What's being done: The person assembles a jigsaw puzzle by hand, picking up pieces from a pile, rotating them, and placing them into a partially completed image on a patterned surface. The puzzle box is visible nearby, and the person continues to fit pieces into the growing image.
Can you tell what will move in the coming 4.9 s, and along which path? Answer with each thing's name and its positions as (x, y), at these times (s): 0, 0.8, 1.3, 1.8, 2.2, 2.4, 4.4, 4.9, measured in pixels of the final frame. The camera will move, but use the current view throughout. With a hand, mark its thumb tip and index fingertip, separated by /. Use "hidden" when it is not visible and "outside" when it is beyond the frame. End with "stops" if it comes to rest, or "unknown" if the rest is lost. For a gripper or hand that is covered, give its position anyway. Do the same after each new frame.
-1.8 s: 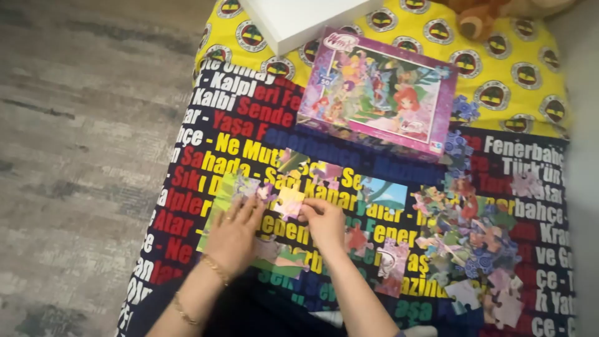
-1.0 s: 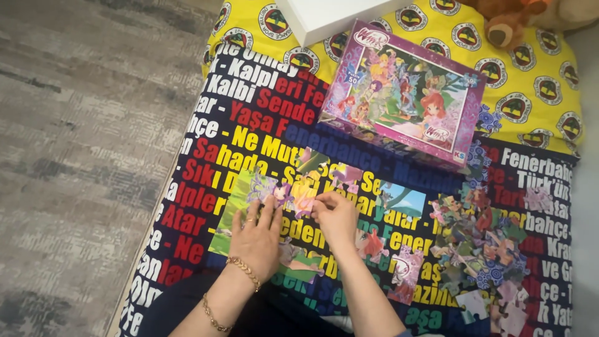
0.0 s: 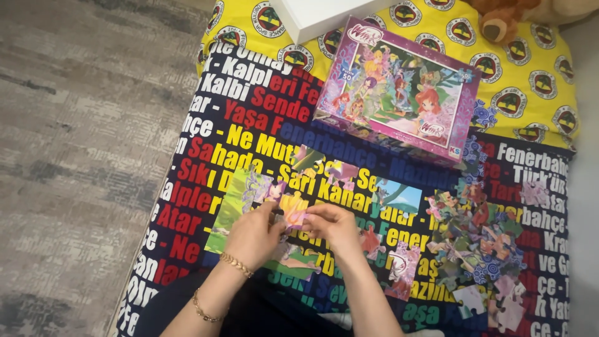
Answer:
yellow and pink puzzle piece: (294, 209) (289, 166) (286, 166) (286, 163) (280, 169) stops
left hand: (289, 229)/(282, 210) (267, 238)/(268, 205) (268, 237)/(269, 203) (300, 218)/(286, 181) (306, 218)/(288, 180) (307, 219)/(288, 181) unknown
right hand: (307, 217)/(306, 209) (299, 173)/(300, 167) (298, 174)/(299, 167) (313, 175)/(313, 148) (318, 173)/(319, 146) (318, 173)/(319, 146) (549, 262)/(554, 256) (484, 191)/(493, 182)

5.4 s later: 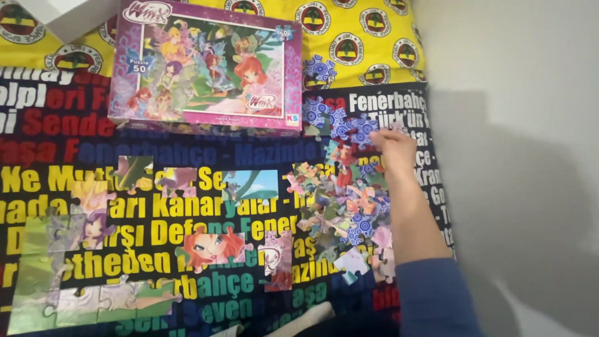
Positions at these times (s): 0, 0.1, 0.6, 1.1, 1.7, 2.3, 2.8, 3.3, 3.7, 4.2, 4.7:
pink puzzle piece with blue patterned back: (361, 130) (373, 128) (318, 262) (313, 249) (337, 221) (205, 223) (202, 224) (209, 221) (154, 205) (106, 160) (96, 158)
left hand: (257, 314)/(277, 308) (266, 308)/(287, 304) (300, 275)/(304, 256) (293, 260)/(299, 238) (274, 329)/(278, 314) (217, 317)/(185, 275) (220, 318)/(183, 276) (206, 328)/(179, 278) (123, 276)/(86, 223) (117, 249)/(81, 202) (116, 248)/(78, 203)
right hand: (373, 135)/(379, 132) (379, 136)/(380, 136) (357, 284)/(341, 272) (331, 252)/(337, 221) (349, 235)/(355, 212) (222, 226)/(220, 218) (219, 229)/(218, 219) (226, 222)/(227, 214) (176, 214)/(174, 204) (125, 165)/(128, 157) (117, 160)/(113, 153)

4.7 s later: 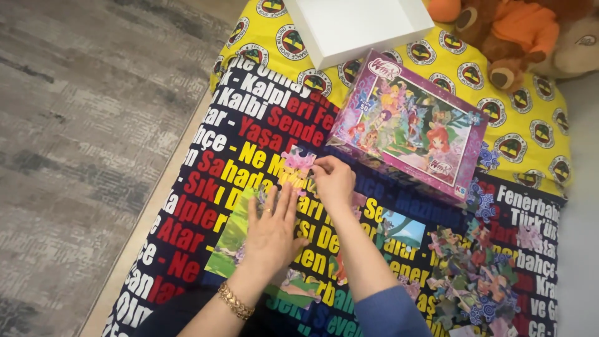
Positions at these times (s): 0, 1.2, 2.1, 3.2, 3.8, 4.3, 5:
pink puzzle piece with blue patterned back: (299, 161) (269, 174) (265, 179) (318, 205) (316, 203) (336, 207) (307, 235)
left hand: (311, 240)/(296, 194) (252, 174)/(251, 161) (248, 173)/(251, 168) (284, 215)/(295, 196) (282, 214)/(294, 195) (269, 196)/(283, 180) (249, 186)/(256, 175)
right hand: (314, 168)/(313, 162) (287, 184)/(287, 174) (333, 206)/(329, 197) (336, 208)/(337, 200) (332, 205)/(335, 201) (351, 219)/(352, 212) (323, 243)/(325, 236)

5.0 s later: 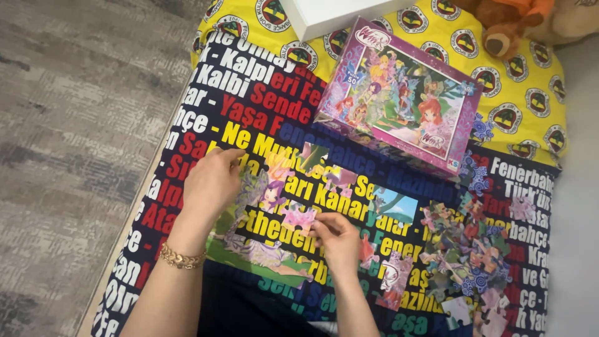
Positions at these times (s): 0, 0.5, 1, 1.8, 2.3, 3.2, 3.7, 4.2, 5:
pink puzzle piece with blue patterned back: (299, 217) (301, 217) (301, 217) (432, 250) (579, 331) (556, 334) (500, 316) hidden hidden
pile of loose puzzle pieces: (467, 249) (467, 249) (467, 249) (467, 249) (467, 249) (461, 261) (435, 263) (454, 275) (446, 256)
left hand: (237, 171)/(244, 158) (239, 170)/(246, 159) (238, 171)/(245, 160) (236, 168)/(235, 155) (314, 213)/(325, 198) outside/(487, 319) (475, 273)/(473, 251) (487, 268)/(484, 262) (468, 278)/(470, 268)
right hand: (316, 225)/(317, 217) (318, 225)/(319, 217) (318, 225)/(318, 217) (450, 252)/(455, 242) (594, 336)/outside outside/(576, 324) (516, 315)/(516, 303) (538, 302)/(526, 291) (491, 296)/(486, 277)

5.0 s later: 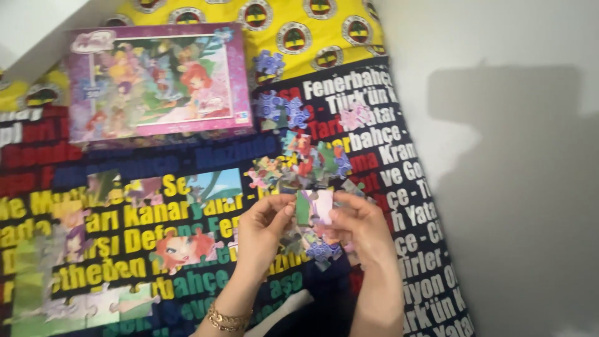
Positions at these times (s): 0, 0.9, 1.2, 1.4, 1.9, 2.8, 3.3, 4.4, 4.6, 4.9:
green and pale pink edge puzzle piece: (314, 207) (210, 303) (201, 301) (193, 297) (152, 302) (150, 297) (149, 298) (147, 301) (146, 300) (136, 305)
left hand: (293, 209)/(294, 198) (204, 315)/(211, 307) (189, 321)/(197, 309) (171, 331)/(164, 311) (140, 336)/(140, 315) (143, 331)/(139, 306) (147, 328)/(138, 302) (155, 316)/(148, 304) (156, 314)/(151, 303) (142, 327)/(135, 316)
right hand: (330, 212)/(330, 195) (220, 306)/(215, 282) (214, 294)/(207, 288) (211, 288)/(206, 281) (167, 289)/(168, 290) (163, 286)/(177, 281) (160, 307)/(152, 276) (157, 308)/(151, 281) (154, 310)/(150, 283) (152, 315)/(142, 282)

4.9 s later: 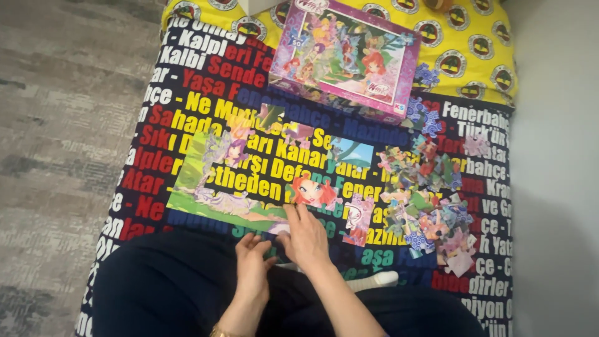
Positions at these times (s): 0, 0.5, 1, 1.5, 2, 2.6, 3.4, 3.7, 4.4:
green and pale pink edge puzzle piece: (279, 223) (304, 224) stops
pile of loose puzzle pieces: (425, 197) (425, 197) (425, 197) (429, 206) (432, 206) (429, 205) (421, 197) (411, 204) (411, 208)
left hand: (267, 244)/(253, 234) (314, 263)/(294, 220) (383, 232)/(385, 198) (383, 189)/(379, 185) (394, 178)/(389, 159) (406, 213)/(408, 214) (421, 221)/(441, 204) (430, 282)/(453, 266) (441, 187)/(452, 173)
right hand: (281, 237)/(286, 207) (514, 218)/(522, 213) (560, 260)/(559, 255) (551, 258)/(551, 255) (550, 260)/(554, 254) (541, 259)/(543, 254) (542, 261)/(546, 256) (544, 265)/(547, 258) (539, 262)/(545, 258)

